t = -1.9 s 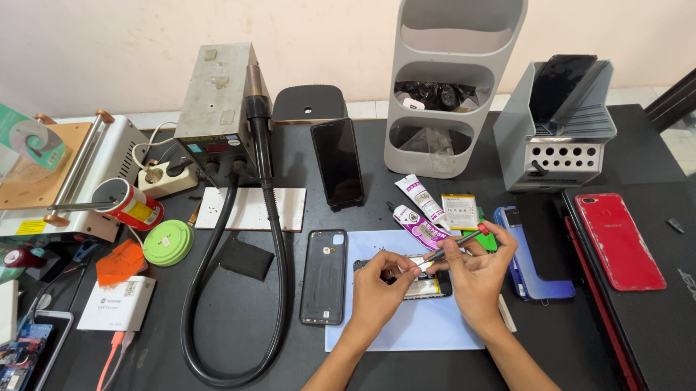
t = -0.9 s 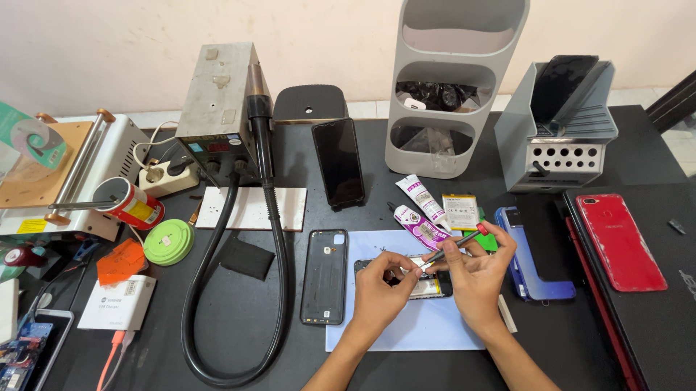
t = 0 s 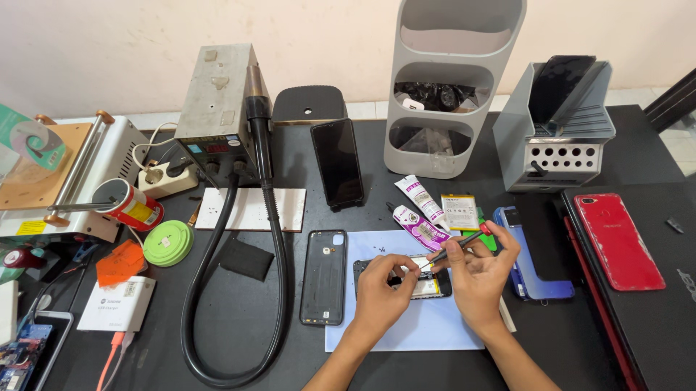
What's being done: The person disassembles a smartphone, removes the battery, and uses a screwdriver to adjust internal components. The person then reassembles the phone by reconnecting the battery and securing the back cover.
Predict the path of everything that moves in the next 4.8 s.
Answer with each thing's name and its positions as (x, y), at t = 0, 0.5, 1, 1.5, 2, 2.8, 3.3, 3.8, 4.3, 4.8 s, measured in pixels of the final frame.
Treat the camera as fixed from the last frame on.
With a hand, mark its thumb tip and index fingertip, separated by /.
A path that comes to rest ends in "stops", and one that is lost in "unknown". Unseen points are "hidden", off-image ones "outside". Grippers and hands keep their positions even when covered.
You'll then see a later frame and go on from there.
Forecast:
precision screwdriver with red cap: (457, 248) (457, 249) (450, 251) (454, 249) (454, 246) (474, 240) (467, 239) (455, 242) (458, 244) (451, 249)
left hand: (417, 273)/(412, 269) (416, 276)/(413, 271) (420, 283)/(422, 281) (415, 279)/(415, 273) (415, 275)/(413, 270) (408, 270)/(407, 266) (415, 278)/(413, 269) (420, 282)/(415, 271) (421, 281)/(416, 272) (424, 279)/(420, 275)
right hand: (449, 246)/(485, 222) (450, 245)/(484, 221) (443, 251)/(472, 225) (449, 246)/(479, 222) (450, 244)/(478, 219) (473, 235)/(500, 217) (457, 241)/(480, 218) (448, 245)/(470, 222) stops

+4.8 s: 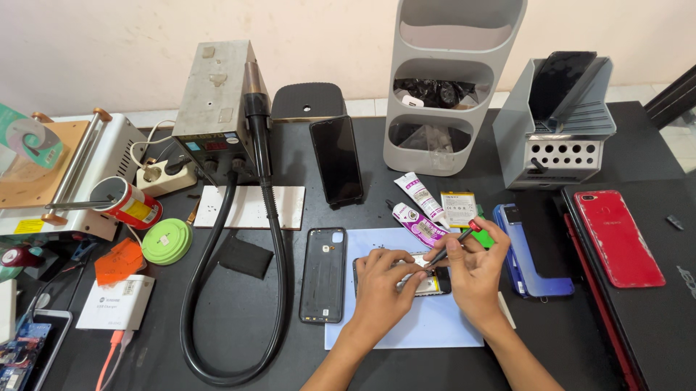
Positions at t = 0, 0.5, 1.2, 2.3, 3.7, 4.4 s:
precision screwdriver with red cap: (450, 247) (452, 246) (445, 254) (459, 240) (464, 238) (468, 238)
right hand: (449, 244)/(473, 221) (450, 242)/(474, 220) (437, 255)/(467, 233) (451, 241)/(472, 222) (462, 236)/(479, 214) (455, 237)/(488, 216)

